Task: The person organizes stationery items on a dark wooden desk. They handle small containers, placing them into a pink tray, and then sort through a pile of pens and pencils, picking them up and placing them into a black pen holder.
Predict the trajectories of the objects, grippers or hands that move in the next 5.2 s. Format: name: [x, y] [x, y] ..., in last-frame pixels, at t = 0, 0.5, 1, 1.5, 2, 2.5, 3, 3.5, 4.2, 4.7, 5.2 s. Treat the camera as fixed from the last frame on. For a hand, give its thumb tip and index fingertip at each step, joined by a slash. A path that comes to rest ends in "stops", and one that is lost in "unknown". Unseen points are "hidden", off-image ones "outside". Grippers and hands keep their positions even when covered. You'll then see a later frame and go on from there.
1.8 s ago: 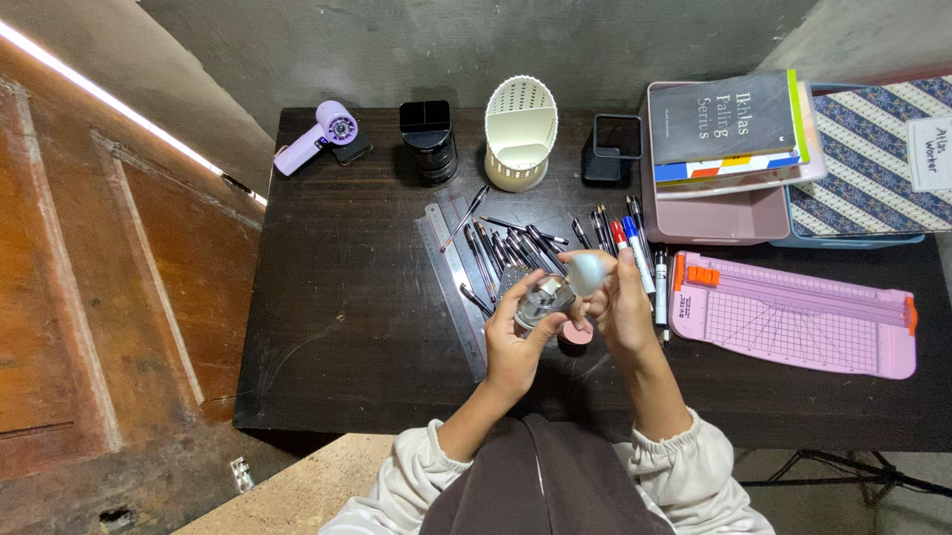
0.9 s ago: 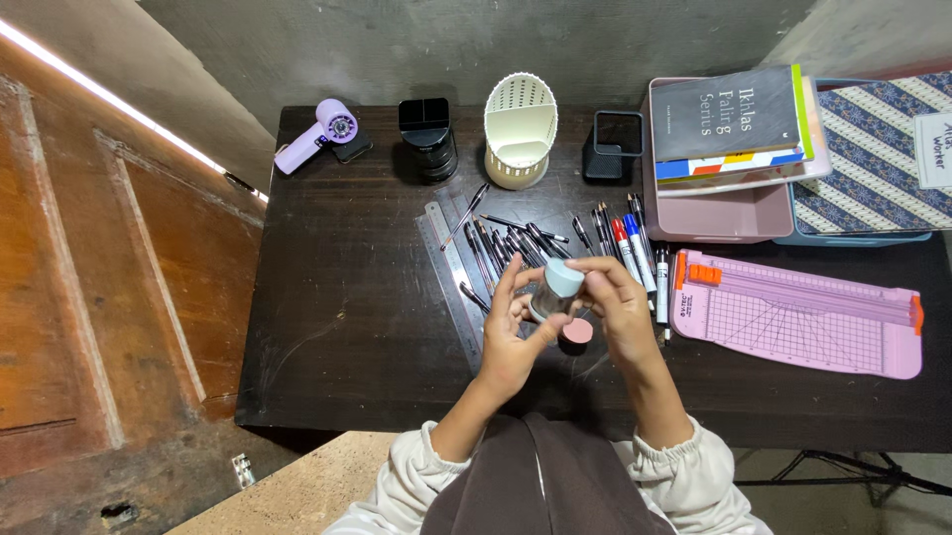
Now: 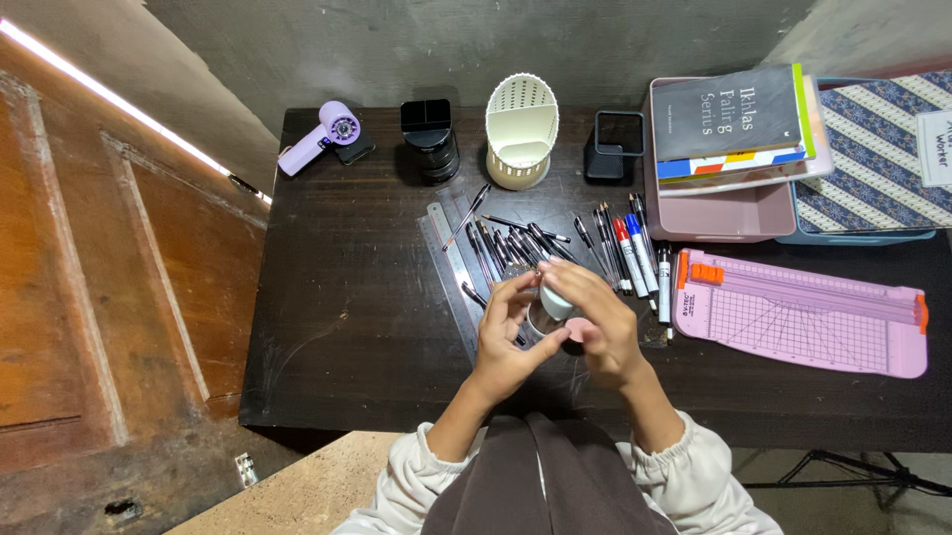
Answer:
clear sharpener container with light blue lid: [553, 303] [582, 322] [602, 299] [662, 291] [759, 294] [828, 298] [862, 310] [830, 304] [807, 286] [757, 263] [764, 213]
left hand: [563, 334]/[533, 275] [584, 357]/[572, 292] [582, 302]/[600, 296] [636, 299]/[664, 300] [711, 298]/[745, 302] [810, 319]/[784, 282] [851, 339]/[820, 291] [821, 336]/[795, 280] [779, 315]/[755, 262] [767, 286]/[744, 244] [758, 228]/[757, 197]
right hand: [593, 321]/[547, 275] [630, 329]/[579, 280] [591, 380]/[605, 306] [651, 368]/[665, 295] [744, 374]/[738, 304] [919, 407]/[852, 305] outside/[866, 312] [910, 414]/[832, 309] [888, 318]/[826, 249] [744, 311]/[792, 252] [755, 247]/[771, 194]

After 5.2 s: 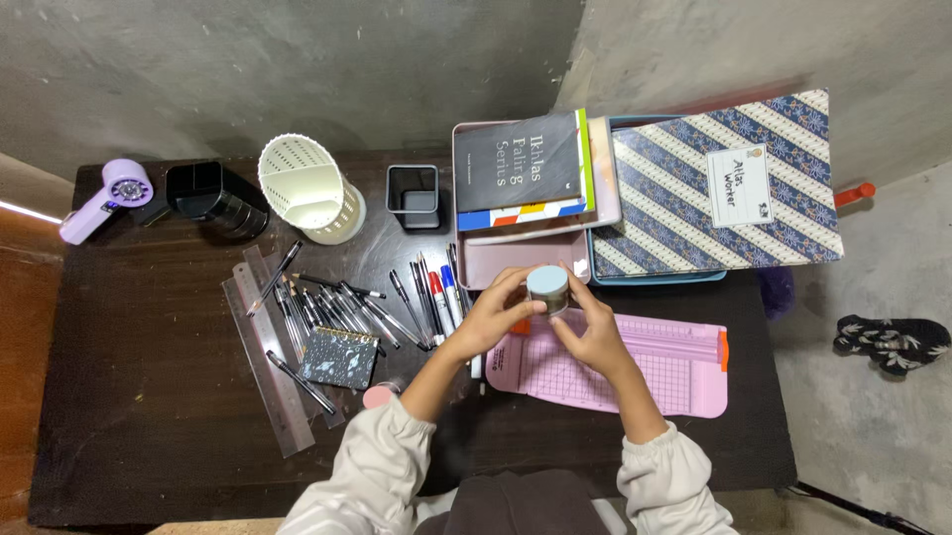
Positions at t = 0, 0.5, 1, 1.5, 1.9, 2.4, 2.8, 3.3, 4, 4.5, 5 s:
clear sharpener container with light blue lid: [547, 290] [558, 254] [558, 251] [557, 258] [561, 267] [554, 282] stops
clear sharpener container with pink lid: [379, 398] [379, 398] [379, 398] [379, 398] [379, 400] [379, 403] [378, 405] [339, 398] [360, 507] [412, 524] [466, 508]
left hand: [541, 307]/[545, 269] [559, 271]/[546, 245] [559, 273]/[551, 241] [560, 278]/[549, 240] [541, 281]/[531, 236] [403, 351]/[394, 324] [351, 412]/[356, 388] [311, 398]/[320, 366] [384, 449]/[397, 478] [406, 455]/[437, 492] [469, 450]/[498, 489]
right hand: [549, 321]/[561, 264] [565, 271]/[570, 241] [567, 273]/[564, 248] [565, 278]/[562, 250] [571, 311]/[563, 274] [459, 385]/[451, 354] [386, 421]/[377, 392] [324, 428]/[338, 399] outside/[334, 530] outside/[415, 529] outside

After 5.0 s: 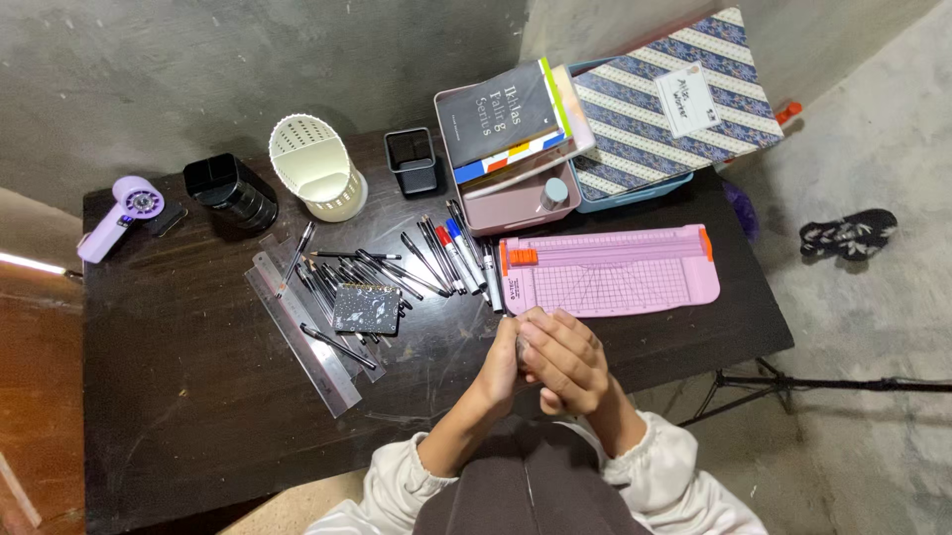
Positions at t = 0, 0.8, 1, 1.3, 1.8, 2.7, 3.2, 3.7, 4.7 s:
clear sharpener container with pink lid: [525, 351] [478, 354] [464, 349] [428, 355] [380, 360] [320, 335] [290, 336] [284, 347] [295, 353]
left hand: [516, 313]/[547, 337] [454, 328]/[494, 326] [429, 333]/[472, 325] [402, 331]/[452, 332] [347, 339]/[390, 363] [276, 349]/[331, 324] [297, 375]/[310, 320] [257, 383]/[292, 322] [245, 377]/[305, 330]
right hand: [549, 389]/[529, 345] [525, 380]/[464, 340] [504, 366]/[447, 311] [434, 361]/[392, 306] [350, 369]/[335, 297] [303, 388]/[295, 302] [313, 468]/[283, 359] [291, 429]/[266, 332] [295, 473]/[295, 354]

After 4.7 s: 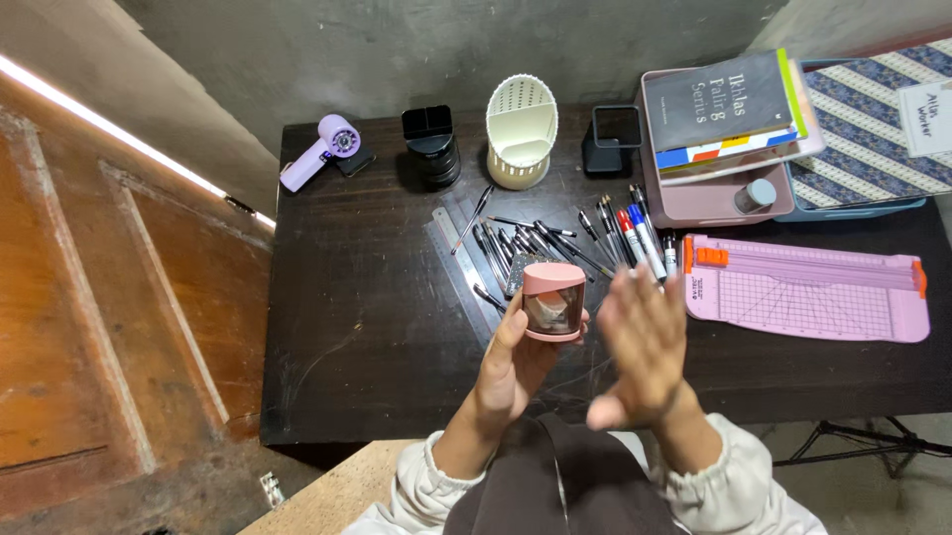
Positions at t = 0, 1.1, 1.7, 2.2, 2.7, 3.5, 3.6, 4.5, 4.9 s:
clear sharpener container with pink lid: [553, 302] [568, 301] [574, 315] [580, 306] [590, 311] [583, 327] [592, 334] [599, 332] [579, 315]
left hand: [516, 314]/[558, 282] [580, 350]/[547, 282] [591, 346]/[555, 290] [568, 342]/[559, 301] [580, 355]/[568, 320] [584, 351]/[568, 353] [591, 358]/[567, 352] [611, 375]/[566, 316] [550, 329]/[563, 290]
right hand: [600, 418]/[614, 301] [597, 391]/[627, 301] [604, 373]/[626, 278] [552, 434]/[555, 335] [549, 425]/[550, 327] [582, 440]/[596, 326] [624, 411]/[645, 297] [617, 416]/[645, 299] [638, 419]/[646, 309]

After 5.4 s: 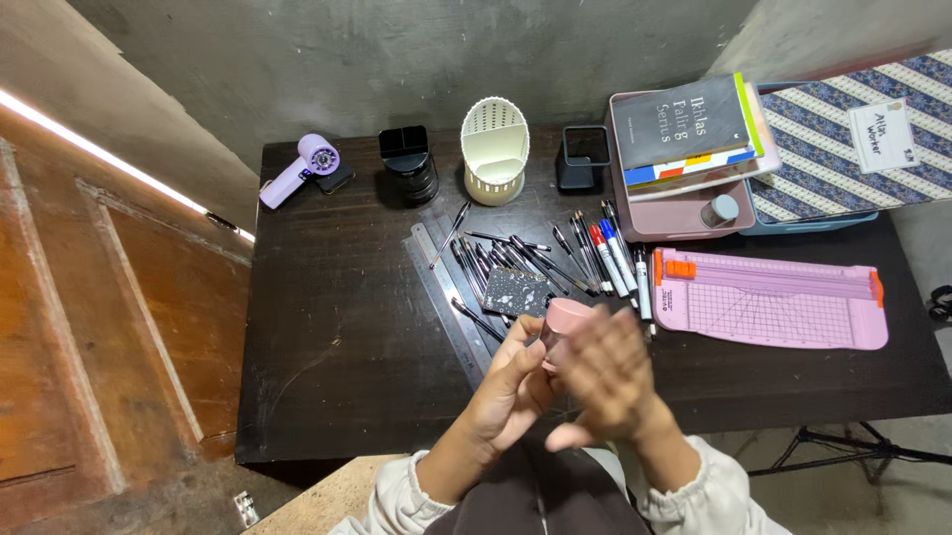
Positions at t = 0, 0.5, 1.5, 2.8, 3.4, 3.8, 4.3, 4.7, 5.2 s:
clear sharpener container with pink lid: [564, 330] [551, 327] [580, 326] [574, 344] [588, 340] [583, 341] [604, 329] [643, 322] [708, 282]
left hand: [535, 341]/[546, 328] [507, 324]/[551, 313] [597, 396]/[575, 312] [579, 372]/[561, 319] [612, 391]/[573, 311] [587, 367]/[578, 298] [623, 367]/[588, 290] [633, 325]/[621, 280] [718, 310]/[678, 253]
right hand: [552, 443]/[560, 345] [528, 442]/[539, 355] [554, 349]/[584, 302] [553, 361]/[585, 330] [567, 361]/[598, 324] [569, 366]/[604, 333] [595, 349]/[611, 305] [616, 350]/[665, 291] [704, 317]/[726, 266]

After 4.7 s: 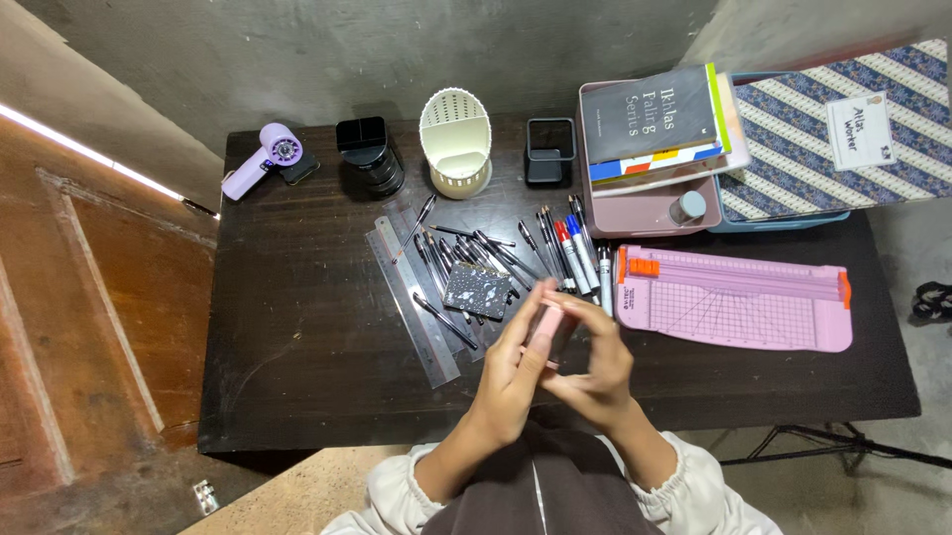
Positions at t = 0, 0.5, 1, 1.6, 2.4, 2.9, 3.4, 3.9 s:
clear sharpener container with pink lid: [549, 333] [616, 293] [657, 236] [650, 214] [652, 209] [653, 225] stops
left hand: [540, 336]/[537, 287] [632, 321]/[596, 260] [666, 250]/[660, 211] [647, 222]/[655, 197] [649, 222]/[658, 186] [617, 221]/[616, 189] [484, 268]/[464, 231] [446, 290]/[421, 260]
right hand: [525, 361]/[567, 302] [622, 327]/[637, 276] [646, 275]/[669, 236] [640, 249]/[654, 215] [656, 227]/[684, 202] [656, 232]/[682, 205] [641, 245]/[687, 227] [445, 304]/[462, 262]

